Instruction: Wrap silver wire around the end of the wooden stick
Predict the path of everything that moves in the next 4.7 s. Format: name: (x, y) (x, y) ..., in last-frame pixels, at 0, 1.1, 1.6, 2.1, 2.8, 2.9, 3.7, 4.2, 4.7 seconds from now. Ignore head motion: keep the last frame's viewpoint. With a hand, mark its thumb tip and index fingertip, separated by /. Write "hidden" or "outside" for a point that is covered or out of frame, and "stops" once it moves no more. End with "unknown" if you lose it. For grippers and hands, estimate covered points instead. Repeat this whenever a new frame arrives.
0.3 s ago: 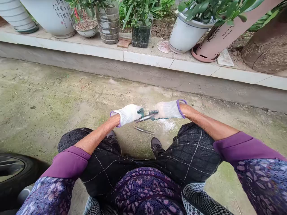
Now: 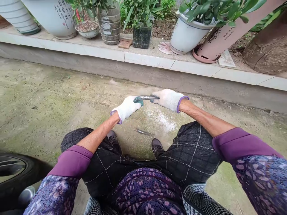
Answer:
wooden stick wound with silver wire: (156, 98) (158, 103) (155, 99) (156, 107) (152, 97) (153, 98) (152, 91) (154, 94) (155, 116)
left hand: (142, 104)/(143, 104) (144, 108)/(144, 109) (141, 104)/(143, 105) (143, 113)/(142, 113) (141, 104)/(145, 103) (141, 103)/(143, 104) (141, 104)/(144, 104) (141, 105)/(143, 105) (141, 120)/(139, 118)
right hand: (152, 102)/(152, 101) (155, 107)/(156, 108) (151, 100)/(148, 100) (152, 112)/(152, 112) (148, 98)/(147, 100) (148, 100)/(147, 101) (150, 95)/(149, 93) (149, 98)/(148, 99) (152, 120)/(150, 119)

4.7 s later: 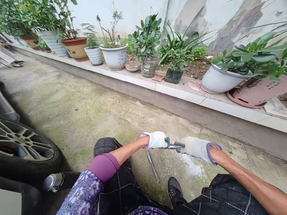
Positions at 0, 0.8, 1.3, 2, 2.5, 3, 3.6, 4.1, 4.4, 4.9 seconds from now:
wooden stick wound with silver wire: (182, 146) (186, 119) (185, 130) (178, 146) (181, 118) (191, 108) (187, 117) (184, 123) (183, 119) (181, 121)
left hand: (165, 145)/(164, 143) (170, 126)/(174, 126) (169, 127)/(169, 129) (166, 146)/(165, 145) (172, 127)/(171, 127) (168, 129)/(167, 129) (163, 128)/(164, 128) (169, 138)/(170, 138) (167, 133)/(168, 134) (166, 137)/(168, 138)
right hand: (177, 149)/(175, 147) (180, 122)/(177, 119) (180, 134)/(177, 132) (174, 150)/(174, 149) (177, 120)/(177, 117) (183, 108)/(182, 108) unknown

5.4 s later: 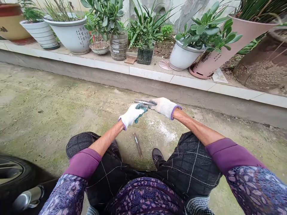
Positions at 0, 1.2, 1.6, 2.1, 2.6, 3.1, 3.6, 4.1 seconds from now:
wooden stick wound with silver wire: (153, 104) (155, 121) (153, 110) (153, 105) (153, 109) (147, 120) (131, 115) (134, 101)
left hand: (146, 111)/(146, 111) (144, 127)/(144, 126) (145, 115)/(147, 115) (146, 112)/(149, 112) (146, 109)/(146, 111) (140, 112)/(141, 116) (136, 105)/(141, 107) (145, 106)/(145, 103)
right hand: (150, 107)/(151, 107) (150, 119)/(150, 116) (150, 113)/(150, 115) (147, 109)/(149, 109) (146, 107)/(150, 109) (139, 114)/(143, 119) (142, 105)/(141, 102) (143, 103)/(148, 109)

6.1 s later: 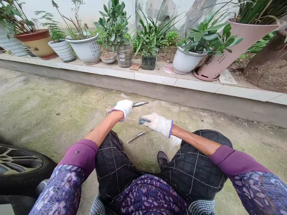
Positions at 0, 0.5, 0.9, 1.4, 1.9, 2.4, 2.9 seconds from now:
wooden stick wound with silver wire: (129, 106) (138, 120) (132, 104) (130, 110) (137, 107) (127, 109) (137, 113)
left hand: (133, 109)/(130, 108) (140, 125)/(139, 124) (135, 108)/(133, 109) (131, 112)/(131, 112) (140, 112)/(139, 111) (128, 110)/(129, 111) (138, 115)/(139, 114)
right hand: (143, 123)/(140, 126) (153, 108)/(152, 109) (145, 117)/(143, 119) (150, 113)/(147, 114) (145, 116)/(145, 118) (142, 118)/(140, 121) (149, 111)/(148, 113)

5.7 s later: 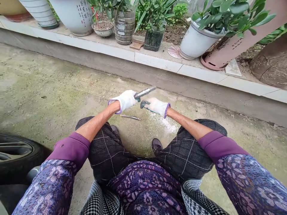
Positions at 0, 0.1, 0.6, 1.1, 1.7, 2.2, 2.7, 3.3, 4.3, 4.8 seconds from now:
wooden stick wound with silver wire: (134, 97) (133, 97) (131, 106) (135, 99) (127, 107) (137, 107) (130, 96) (139, 106) (99, 71) (109, 70)
left hand: (138, 101)/(137, 103) (136, 100)/(134, 101) (131, 109)/(131, 110) (135, 101)/(135, 99) (128, 109)/(128, 110) (135, 108)/(136, 107) (132, 98)/(130, 99) (138, 108)/(138, 108) (110, 70)/(109, 65) (119, 67)/(117, 64)
right hand: (143, 106)/(141, 109) (141, 108)/(139, 111) (152, 106)/(151, 106) (145, 107)/(143, 109) (150, 110)/(148, 110) (151, 102)/(149, 104) (140, 112)/(140, 115) (152, 99)/(149, 101) (173, 101)/(169, 102) (160, 80)/(156, 78)

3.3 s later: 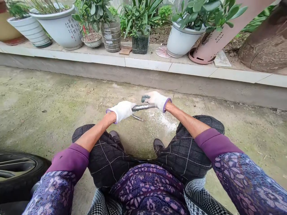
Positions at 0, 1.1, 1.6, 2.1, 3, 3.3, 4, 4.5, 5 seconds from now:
wooden stick wound with silver wire: (134, 109) (89, 81) (98, 79) (115, 80) (138, 81) (138, 81) (142, 107) (153, 96) (148, 114)
left hand: (132, 111)/(133, 111) (99, 79)/(98, 74) (107, 75)/(105, 73) (125, 76)/(122, 75) (130, 81)/(131, 83) (133, 86)/(135, 87) (132, 101)/(134, 100) (143, 109)/(145, 111) (133, 105)/(137, 105)
right hand: (145, 101)/(143, 103) (166, 100)/(162, 102) (150, 81)/(147, 79) unknown

